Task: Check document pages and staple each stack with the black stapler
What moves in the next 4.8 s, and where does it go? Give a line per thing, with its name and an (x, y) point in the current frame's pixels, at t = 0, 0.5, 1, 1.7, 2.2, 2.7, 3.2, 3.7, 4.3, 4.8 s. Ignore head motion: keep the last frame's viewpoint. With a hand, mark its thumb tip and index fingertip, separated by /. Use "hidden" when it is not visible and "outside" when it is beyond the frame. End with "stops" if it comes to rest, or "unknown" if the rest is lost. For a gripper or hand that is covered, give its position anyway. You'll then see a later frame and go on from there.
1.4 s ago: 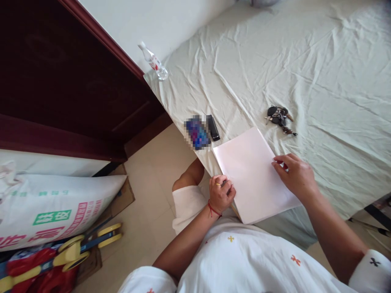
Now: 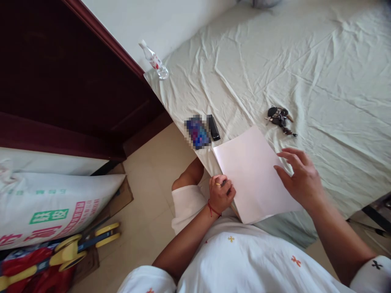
black smartphone: (198, 132) (198, 132) (198, 132) (198, 132) (198, 132) (198, 132) (198, 132) (199, 132) (193, 125) (183, 104)
left hand: (230, 185)/(232, 184) (231, 185)/(232, 184) (228, 183)/(229, 181) (208, 150)/(198, 138) (209, 149)/(191, 138) (209, 143)/(184, 133) (210, 148)/(198, 138) (210, 144)/(187, 134) (201, 138)/(178, 124) (212, 151)/(213, 146)
right hand: (277, 165)/(275, 158) (254, 188)/(247, 186) (244, 198)/(235, 193) stops

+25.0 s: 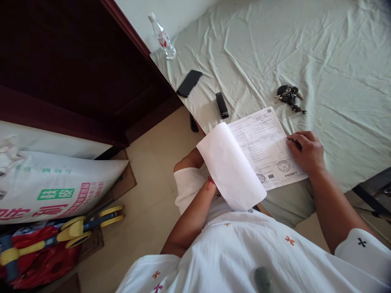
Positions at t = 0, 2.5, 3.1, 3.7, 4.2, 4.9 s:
white paper document stack: (257, 156) (255, 156) (256, 155) (259, 155) (264, 151) (264, 150)
right hand: (289, 140)/(286, 139) (290, 141)/(287, 139) (289, 141)/(287, 139) (289, 141)/(286, 140) (304, 136)/(296, 134) (270, 143)/(269, 142)

